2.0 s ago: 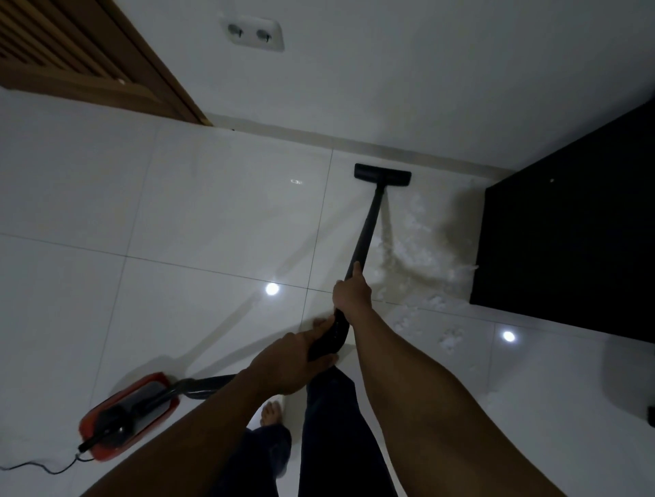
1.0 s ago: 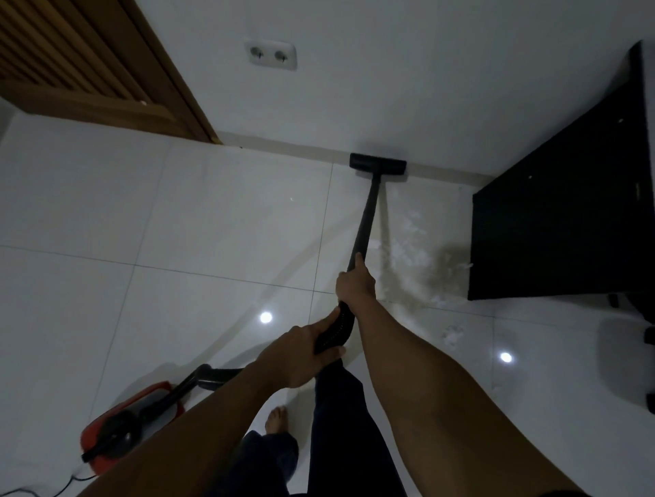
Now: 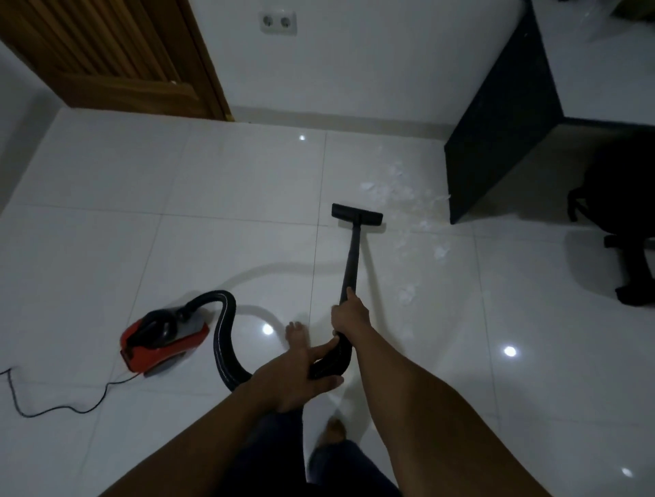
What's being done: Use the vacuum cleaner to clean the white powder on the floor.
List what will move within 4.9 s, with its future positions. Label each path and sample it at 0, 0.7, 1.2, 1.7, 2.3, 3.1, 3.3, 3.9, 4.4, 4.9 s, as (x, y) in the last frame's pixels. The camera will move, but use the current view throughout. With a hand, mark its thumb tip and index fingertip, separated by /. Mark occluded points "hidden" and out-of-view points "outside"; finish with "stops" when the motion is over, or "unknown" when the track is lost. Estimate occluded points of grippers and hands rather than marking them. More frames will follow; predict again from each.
red and black vacuum cleaner with hose and wand: (352, 264) (377, 493) outside outside outside (450, 449) (444, 407) (420, 315) (422, 232) (409, 182)
left hand: (345, 377)/(334, 350) outside outside outside outside outside outside (444, 428)/(429, 382) (448, 312)/(433, 284) (418, 241)/(408, 234)
right hand: (338, 309)/(352, 286) outside/(372, 490) outside outside outside (430, 493)/(439, 456) (429, 456)/(438, 418) (407, 359)/(413, 331) (412, 280)/(416, 258) (401, 222)/(407, 204)

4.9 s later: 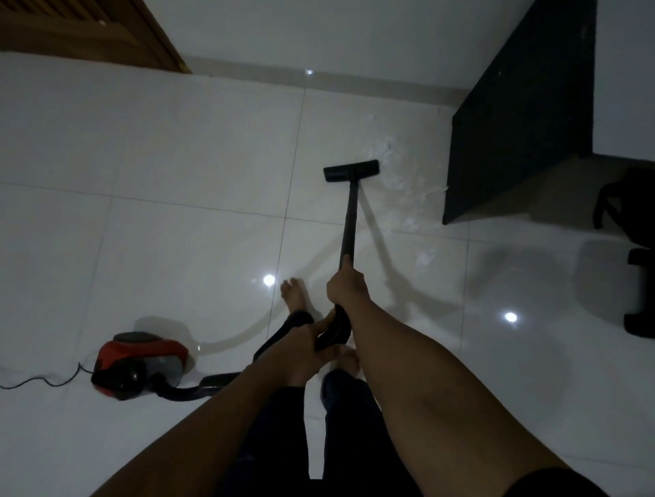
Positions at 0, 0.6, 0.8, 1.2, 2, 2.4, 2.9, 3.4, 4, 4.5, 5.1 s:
red and black vacuum cleaner with hose and wand: (349, 231) (337, 145) (337, 132) (340, 134) (378, 89) (394, 82) (371, 70) (353, 94) (318, 265) (381, 443) outside
left hand: (335, 338)/(333, 313) (303, 236)/(301, 214) (301, 220)/(303, 193) (307, 214)/(313, 188) (352, 160)/(349, 135) (369, 154)/(360, 137) (361, 141)/(350, 121) (339, 184)/(335, 154) (302, 429)/(306, 362) outside outside
right hand: (337, 280)/(352, 251) (320, 200)/(340, 177) (322, 184)/(343, 164) (325, 186)/(345, 168) (356, 144)/(374, 130) (371, 136)/(388, 123) (355, 125)/(369, 109) (339, 154)/(356, 135) (310, 313)/(334, 279) (362, 473)/(380, 427) outside

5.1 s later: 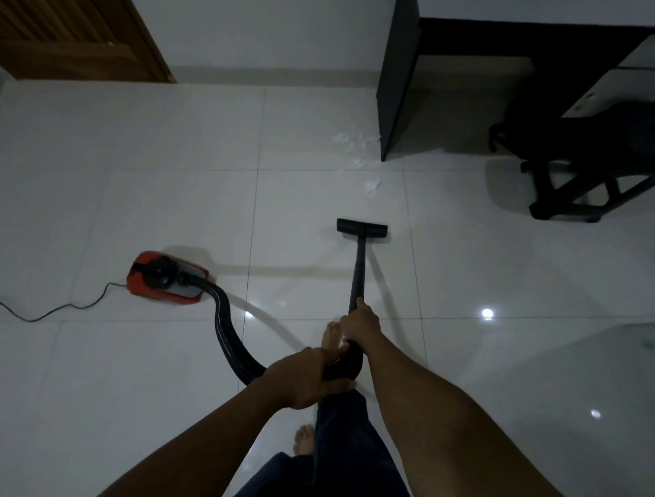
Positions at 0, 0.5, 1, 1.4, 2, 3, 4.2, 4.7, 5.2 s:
red and black vacuum cleaner with hose and wand: (358, 277) (374, 365) (415, 292) (444, 246) (402, 191) (378, 182) (384, 107) (382, 107) (382, 95)
left hand: (353, 381)/(347, 341) outside/(366, 445) (424, 387)/(408, 351) (460, 321)/(443, 295) (429, 247)/(412, 242) (397, 215)/(391, 217) (399, 147)/(389, 136) (399, 158)/(387, 145) (397, 138)/(387, 128)
right hand: (347, 320)/(363, 296) (360, 409)/(375, 379) (398, 334)/(408, 313) (429, 287)/(437, 270) (399, 233)/(404, 218) (375, 221)/(381, 212) (379, 145)/(385, 138) (379, 145)/(386, 137) (378, 136)/(384, 130)

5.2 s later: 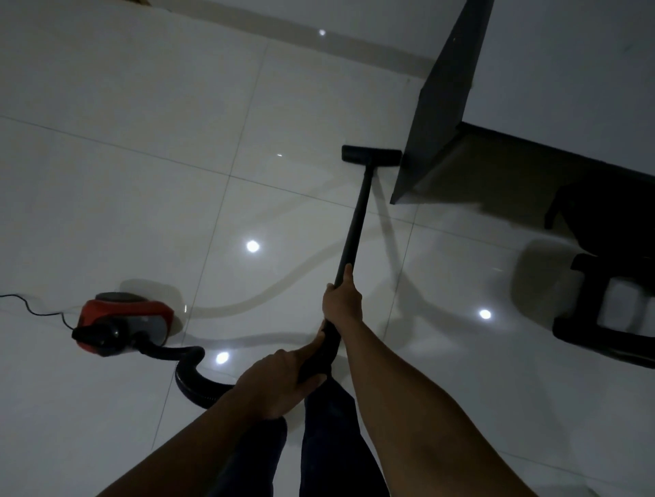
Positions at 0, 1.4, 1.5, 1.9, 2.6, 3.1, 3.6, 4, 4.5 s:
red and black vacuum cleaner with hose and wand: (356, 227) (332, 48) (337, 41) (344, 58) (345, 221) (316, 347) (351, 424) (406, 351) (446, 278)
left hand: (323, 372)/(326, 324) (272, 133)/(279, 101) (284, 126)/(288, 95) (298, 146)/(304, 120) (300, 344)/(312, 301) outside/(282, 451) outside (354, 492)/(364, 431) (394, 395)/(400, 351)
right hand: (333, 284)/(353, 264) (305, 105)/(330, 94) (313, 100)/(336, 89) (320, 118)/(344, 104) (324, 264)/(344, 240) (296, 373)/(323, 340) (328, 435)/(354, 404) (377, 378)/(398, 353) (408, 312)/(428, 292)

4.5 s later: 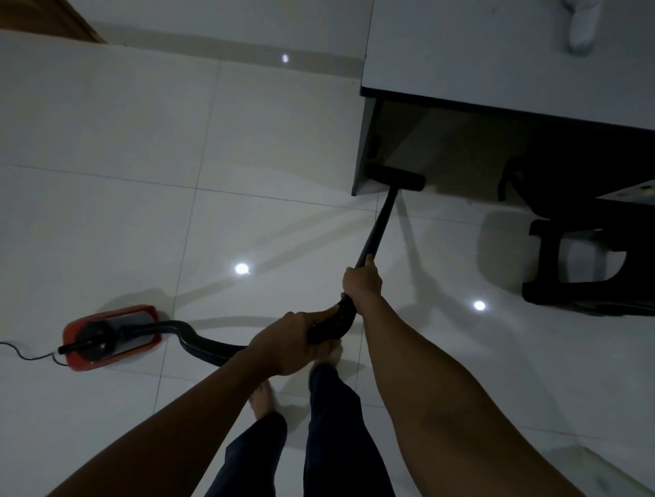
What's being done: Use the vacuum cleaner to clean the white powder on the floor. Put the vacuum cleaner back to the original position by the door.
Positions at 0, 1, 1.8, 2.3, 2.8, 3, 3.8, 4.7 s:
red and black vacuum cleaner with hose and wand: (378, 231) (340, 282) (217, 319) (244, 218) (201, 168) (120, 160) outside outside
left hand: (335, 337)/(340, 299) (281, 401)/(294, 356) (160, 454)/(177, 396) (206, 331)/(218, 295) (170, 267)/(174, 225) (103, 249)/(98, 206) outside outside
right hand: (354, 271)/(373, 253) (315, 323)/(338, 296) (212, 350)/(241, 318) (242, 262)/(266, 240) (209, 216)/(232, 195) (141, 202)/(168, 183) outside outside

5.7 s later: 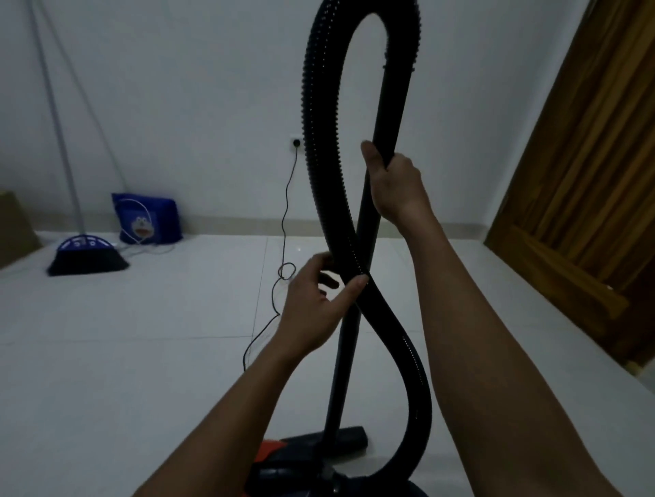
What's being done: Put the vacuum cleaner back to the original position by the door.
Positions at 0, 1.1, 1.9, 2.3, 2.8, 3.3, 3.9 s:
red and black vacuum cleaner with hose and wand: (363, 251) (351, 328) stops
left hand: (364, 275)/(347, 258) (249, 464)/(245, 468) (270, 449)/(276, 455) (275, 441)/(276, 450) (274, 439)/(277, 443) (279, 439)/(279, 450) (275, 430)/(232, 438)
right hand: (364, 141)/(369, 174) (354, 227)/(357, 237) (356, 226)/(359, 237) (355, 224)/(358, 234) stops

